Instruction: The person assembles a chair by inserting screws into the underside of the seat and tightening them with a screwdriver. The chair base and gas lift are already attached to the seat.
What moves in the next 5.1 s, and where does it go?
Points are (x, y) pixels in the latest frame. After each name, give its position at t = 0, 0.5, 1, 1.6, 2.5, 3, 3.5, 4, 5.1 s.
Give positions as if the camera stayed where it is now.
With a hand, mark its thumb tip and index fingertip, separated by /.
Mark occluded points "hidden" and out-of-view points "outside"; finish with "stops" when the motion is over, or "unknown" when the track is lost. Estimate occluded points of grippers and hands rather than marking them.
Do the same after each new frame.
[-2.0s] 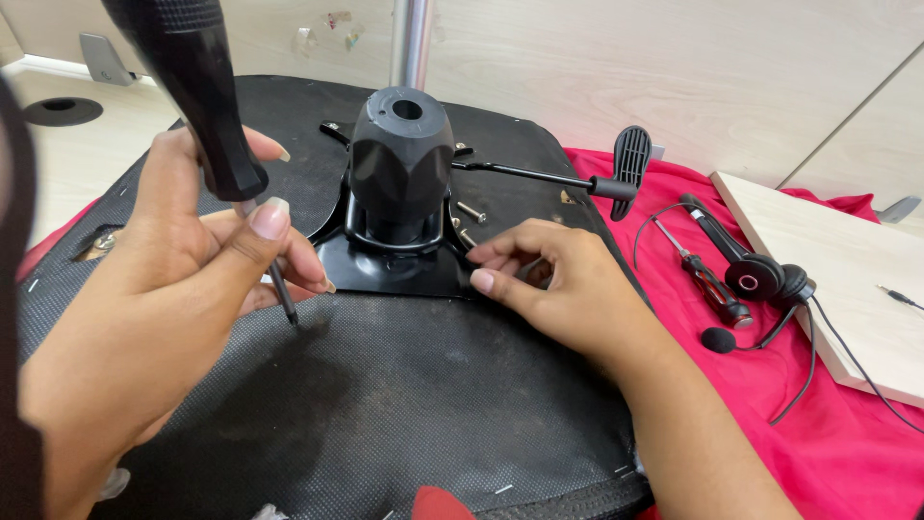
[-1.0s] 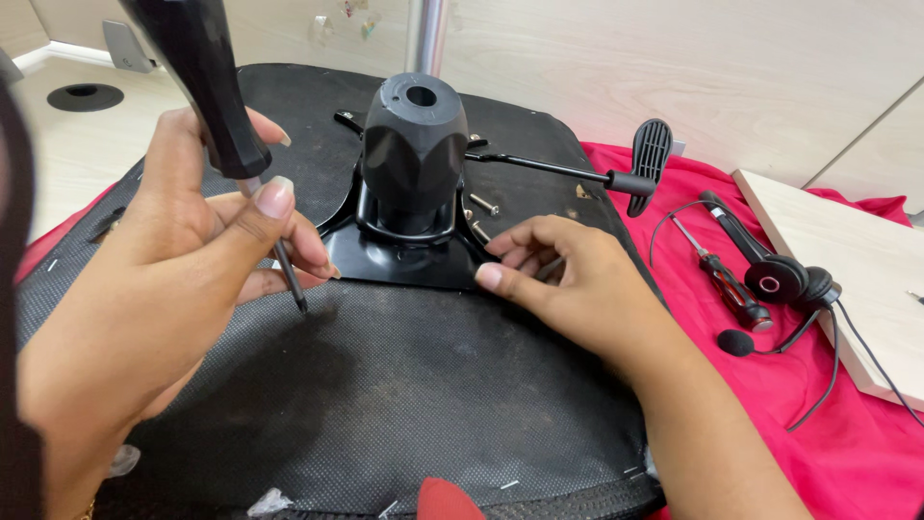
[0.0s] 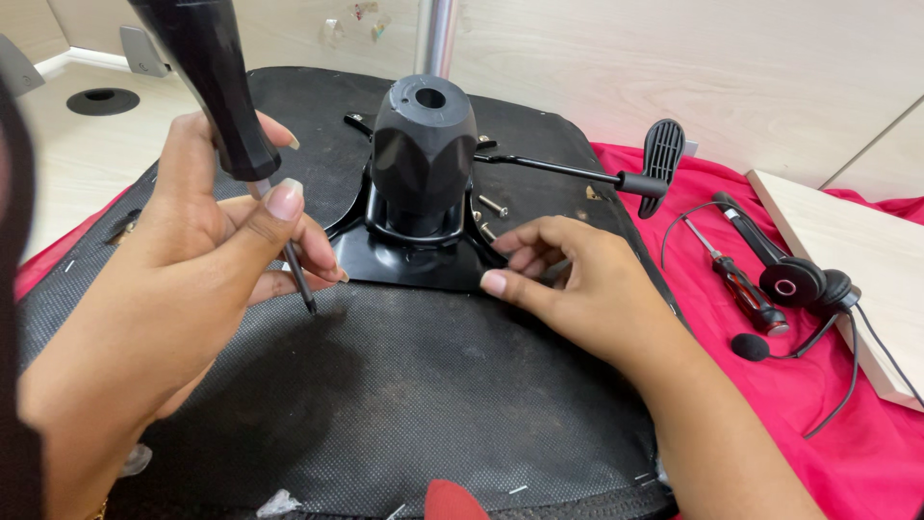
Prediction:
right hand: (489, 287)/(506, 260) (495, 277)/(504, 258) (483, 286)/(508, 261) (506, 280)/(495, 263) (499, 282)/(501, 254) (494, 281)/(490, 264) (509, 271)/(500, 261) (497, 277)/(513, 272) (482, 277)/(494, 245)

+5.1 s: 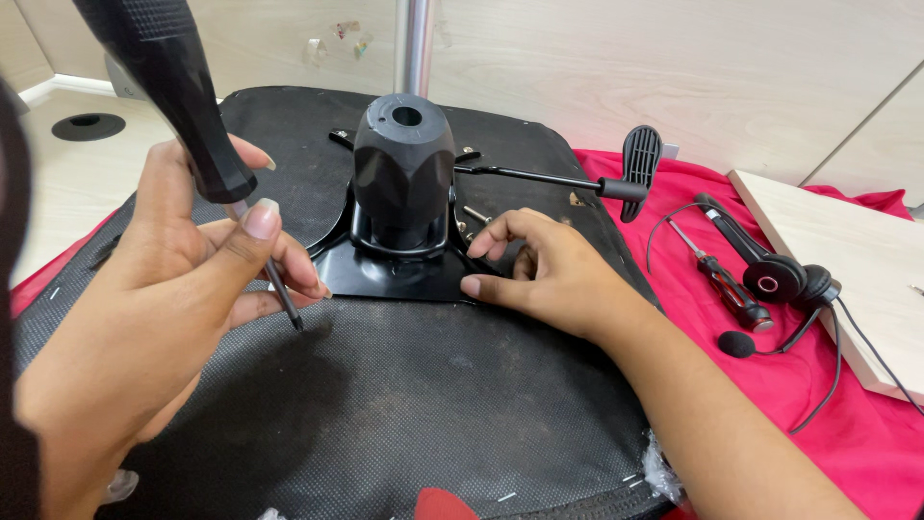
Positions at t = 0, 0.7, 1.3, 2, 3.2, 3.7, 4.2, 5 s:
large black-handled screwdriver: (206, 142) (215, 152) (221, 156) (218, 153) (215, 147) (216, 143) (244, 148) (233, 146)
left hand: (268, 212)/(264, 167) (274, 213)/(264, 162) (279, 219)/(270, 170) (278, 219)/(267, 166) (279, 212)/(267, 160) (281, 210)/(266, 156) (301, 217)/(286, 165) (292, 216)/(276, 165)

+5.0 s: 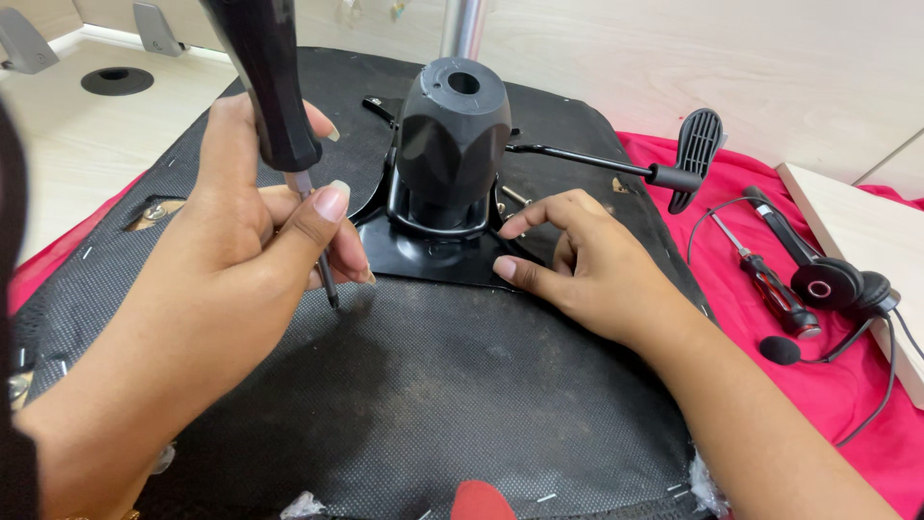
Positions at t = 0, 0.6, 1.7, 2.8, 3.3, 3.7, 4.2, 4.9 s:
right hand: (504, 272)/(513, 235) (514, 278)/(521, 235) (522, 281)/(540, 271) (504, 270)/(528, 253) (533, 279)/(533, 260) (534, 278)/(541, 261) (515, 265)/(556, 268) (519, 259)/(554, 269)

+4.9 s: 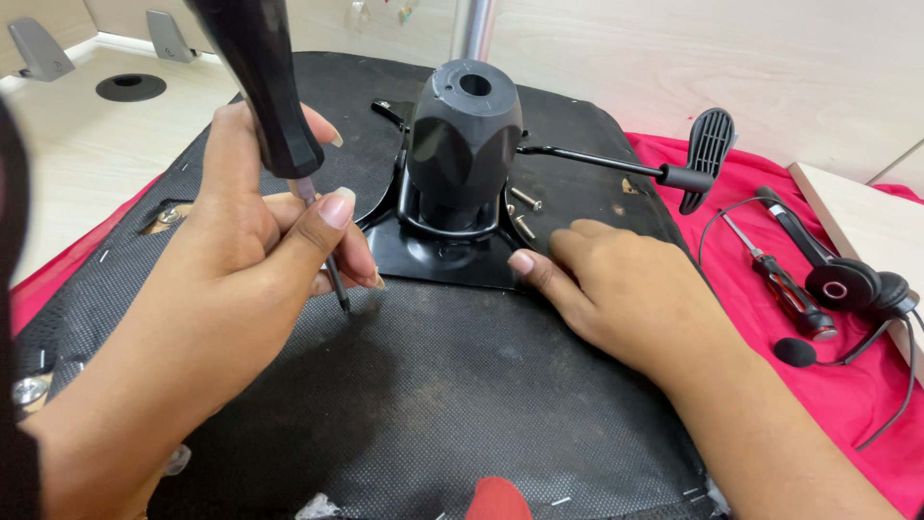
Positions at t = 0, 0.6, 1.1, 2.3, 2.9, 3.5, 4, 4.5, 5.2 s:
large black-handled screwdriver: (282, 118) (272, 119) (267, 114) (642, 118) (613, 113) (588, 111) (608, 108) (611, 104) (622, 106)
left hand: (342, 199)/(328, 131) (334, 198)/(322, 136) (332, 199)/(317, 136) (631, 198)/(645, 135) (621, 188)/(621, 33) (605, 168)/(604, 28) (597, 198)/(593, 60) (604, 209)/(606, 129) (605, 212)/(617, 183)
right hand: (525, 263)/(561, 274) (550, 245)/(582, 255) (551, 261)/(572, 255) (549, 282)/(566, 268) (546, 278)/(567, 272) (551, 270)/(551, 255) (550, 269)/(557, 249) (551, 261)/(556, 240) (551, 261)/(551, 217)

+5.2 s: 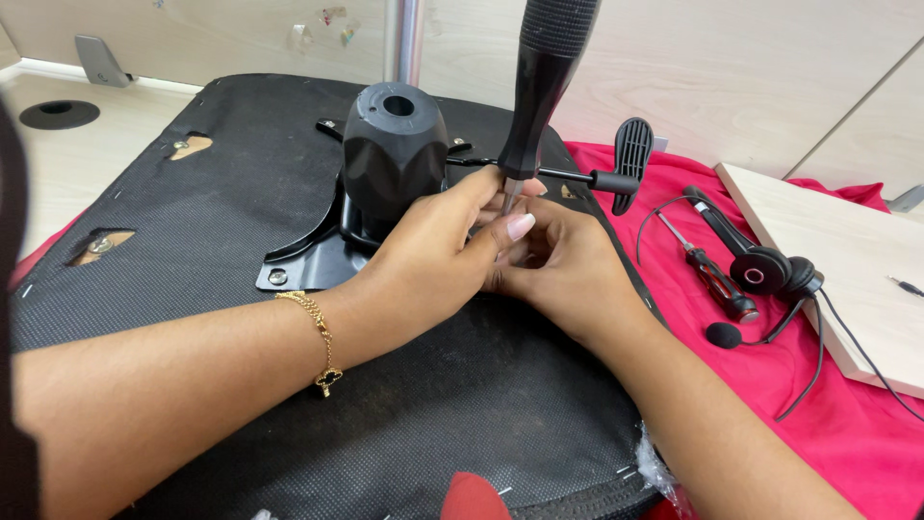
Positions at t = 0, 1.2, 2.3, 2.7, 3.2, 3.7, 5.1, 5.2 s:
large black-handled screwdriver: (530, 123) (536, 120) (531, 128) (532, 124) (515, 126) (546, 135) (525, 125) (524, 124)

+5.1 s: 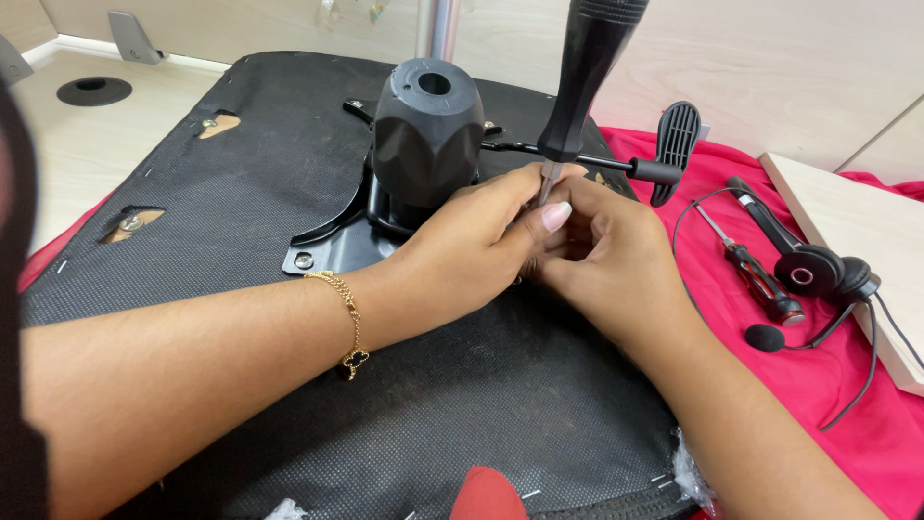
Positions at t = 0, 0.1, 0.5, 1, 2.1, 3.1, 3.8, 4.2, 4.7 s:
large black-handled screwdriver: (572, 107) (570, 106) (553, 115) (525, 112) (624, 126) (557, 113) (532, 113) (639, 195) (540, 112)
left hand: (563, 209)/(580, 184) (559, 208)/(578, 187) (563, 208)/(550, 219) (562, 197)/(568, 205) (572, 195)/(577, 206) (553, 197)/(584, 180) (558, 185)/(574, 191) (608, 255)/(592, 261) (570, 189)/(571, 198)
right hand: (528, 251)/(527, 214) (530, 261)/(522, 214) (522, 252)/(526, 220) (518, 261)/(521, 228) (538, 234)/(546, 193) (525, 248)/(522, 208) (568, 225)/(554, 203) (532, 233)/(533, 202) (573, 226)/(572, 213)

